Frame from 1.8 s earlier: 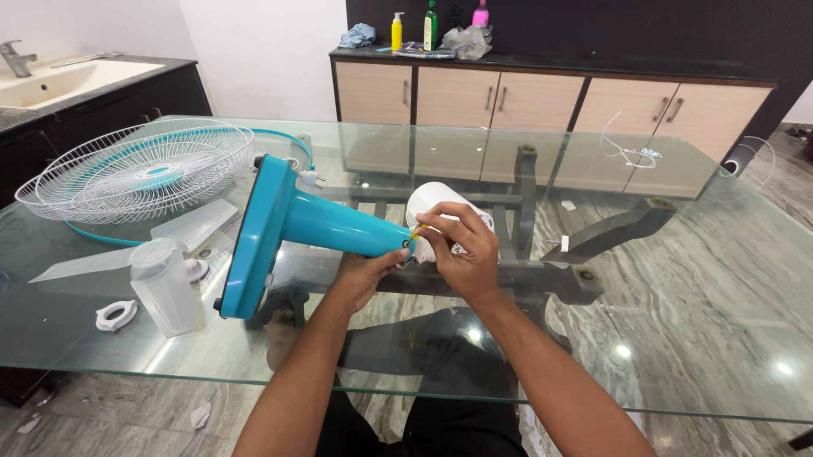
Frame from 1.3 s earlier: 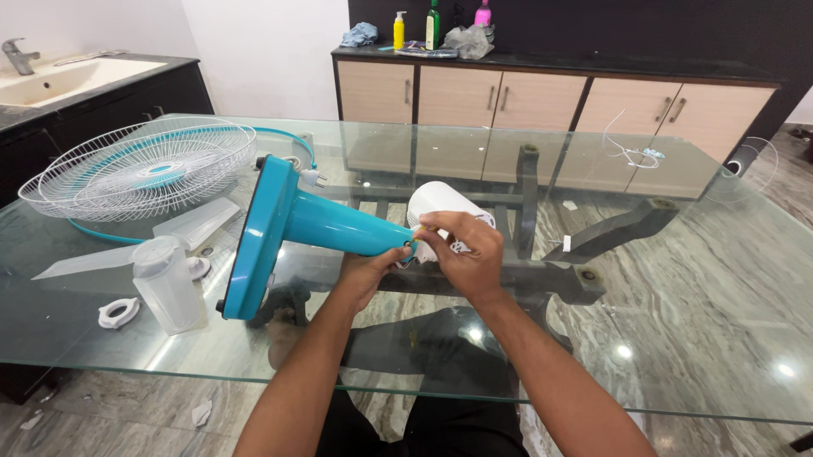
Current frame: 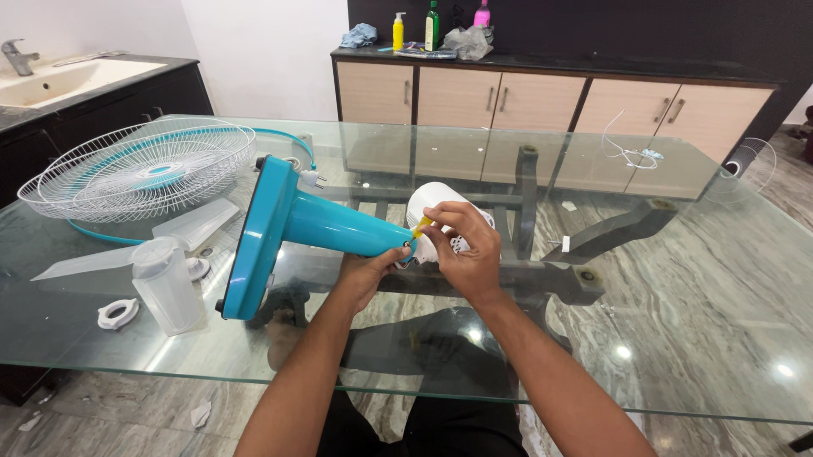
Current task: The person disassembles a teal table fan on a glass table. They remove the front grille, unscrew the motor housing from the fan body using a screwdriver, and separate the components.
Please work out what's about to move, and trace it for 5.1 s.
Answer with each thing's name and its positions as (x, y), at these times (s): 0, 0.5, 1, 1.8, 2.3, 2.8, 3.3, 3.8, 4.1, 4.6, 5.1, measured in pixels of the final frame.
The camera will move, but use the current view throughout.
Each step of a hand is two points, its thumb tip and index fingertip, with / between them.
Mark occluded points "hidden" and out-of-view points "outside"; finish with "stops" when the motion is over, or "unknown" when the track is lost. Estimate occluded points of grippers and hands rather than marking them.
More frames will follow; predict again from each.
yellow screwdriver: (420, 227) (420, 228) (422, 228) (421, 226) (423, 225) (421, 227) (428, 238) (434, 247) (430, 250) (429, 249) (418, 250)
right hand: (421, 227)/(426, 211) (423, 226)/(427, 212) (422, 227)/(428, 214) (424, 224)/(427, 212) (427, 223)/(426, 207) (426, 226)/(423, 208) (455, 212)/(442, 202) (416, 255)/(407, 237) (412, 255)/(408, 241) stops

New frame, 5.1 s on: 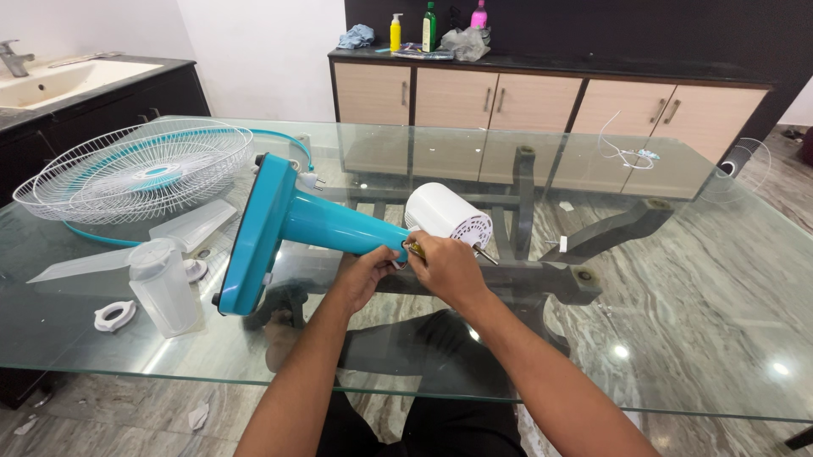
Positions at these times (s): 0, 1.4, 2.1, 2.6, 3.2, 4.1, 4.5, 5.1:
yellow screwdriver: (417, 251) (410, 254) (410, 254) (409, 259) (409, 251) (409, 253) (424, 252) (476, 215)
right hand: (409, 253)/(410, 244) (403, 263)/(409, 242) (404, 262)/(412, 248) (405, 265)/(407, 241) (405, 256)/(409, 243) (407, 258)/(403, 243) (404, 251)/(405, 244) (455, 206)/(450, 198)

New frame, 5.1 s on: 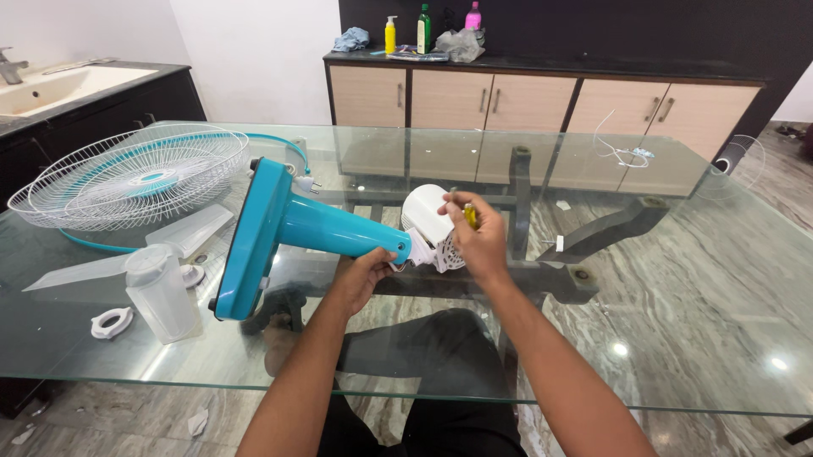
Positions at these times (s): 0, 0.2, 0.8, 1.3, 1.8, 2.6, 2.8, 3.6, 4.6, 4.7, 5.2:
yellow screwdriver: (470, 216) (498, 207) (553, 241) (554, 242) (557, 239) (450, 262) (446, 236) (448, 245) (439, 250) stops
small metal bolt: (451, 194) (472, 198) hidden hidden hidden (547, 273) stops
right hand: (449, 207)/(444, 200) (475, 197)/(483, 194) (542, 258)/(550, 254) (541, 259)/(549, 256) (540, 255)/(552, 251) (460, 215)/(425, 213) (456, 220)/(431, 209) (433, 224)/(426, 244) (417, 235)/(420, 242) (417, 235)/(420, 242) (410, 245)/(427, 249)

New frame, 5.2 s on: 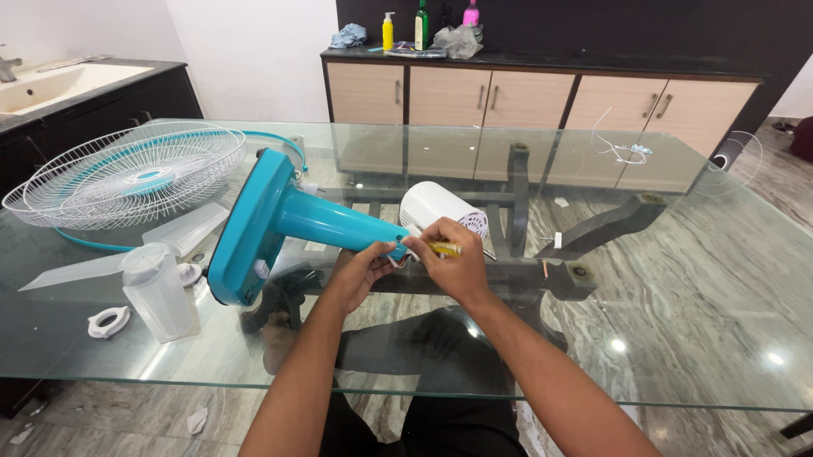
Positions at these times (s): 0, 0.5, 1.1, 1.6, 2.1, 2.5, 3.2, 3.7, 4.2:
yellow screwdriver: (441, 249) (397, 273) (388, 277) (398, 268) (550, 228) (550, 247) (559, 247) stops
right hand: (407, 242)/(424, 245) (395, 281)/(385, 262) (392, 282)/(384, 269) (398, 270)/(387, 253) (535, 237)/(540, 232) (543, 263)/(546, 253) (547, 269)/(556, 252) stops

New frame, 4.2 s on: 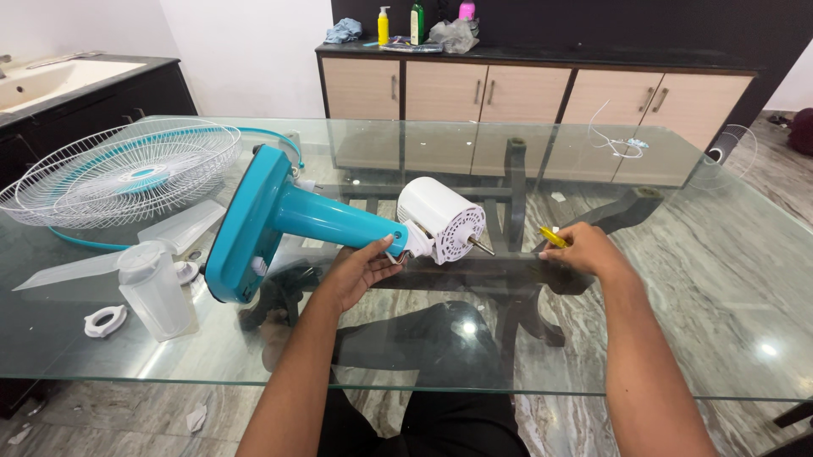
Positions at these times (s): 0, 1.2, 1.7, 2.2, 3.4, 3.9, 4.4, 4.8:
teal fan base with stand: (281, 223) (275, 224) (242, 234) (245, 238) (266, 238) (301, 264) (326, 278) (357, 284)
white fan motor housing: (441, 218) (441, 218) (441, 218) (434, 224) (435, 210) (421, 203) (417, 196) (423, 195)
yellow screwdriver: (554, 237) (548, 219) (520, 222) (493, 238) (476, 227) (474, 219) (484, 221) (478, 210)
left hand: (388, 238)/(393, 239) (383, 233)/(383, 228) (353, 219)/(352, 222) (356, 223)/(355, 225) (232, 234)/(173, 238) (361, 313)/(312, 290) (276, 264)/(220, 257) (310, 295)/(294, 281)
right hand: (543, 258)/(551, 251) (541, 195)/(517, 200) (499, 213)/(491, 238) (471, 230)/(473, 265) (457, 230)/(464, 252) (453, 216)/(458, 232) (464, 210)/(468, 210) (456, 208)/(457, 205)

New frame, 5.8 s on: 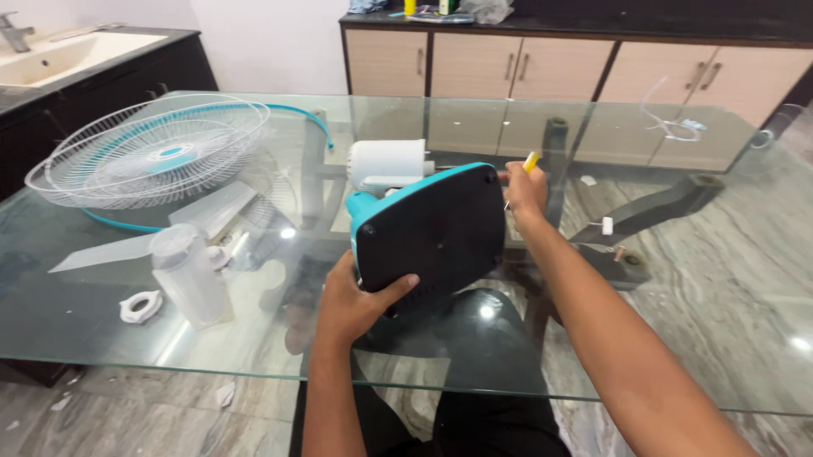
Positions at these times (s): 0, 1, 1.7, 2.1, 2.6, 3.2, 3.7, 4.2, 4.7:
yellow screwdriver: (527, 168) (494, 206) (423, 261) (440, 229) (445, 215) (433, 223) (434, 230) (437, 229) (433, 246)
left hand: (415, 278)/(387, 252) (355, 228)/(360, 212) (357, 235)/(363, 221) (360, 236)/(364, 224) (366, 236)/(369, 221) (365, 235)/(367, 222) (379, 237)/(378, 218) (393, 239)/(389, 219) (393, 239)/(391, 221)
right hand: (513, 166)/(509, 170) (473, 184)/(486, 181) (390, 255)/(401, 239) (412, 233)/(455, 201) (432, 213)/(454, 190) (428, 221)/(443, 212) (419, 230)/(447, 214) (425, 235)/(455, 202) (426, 242)/(436, 233)

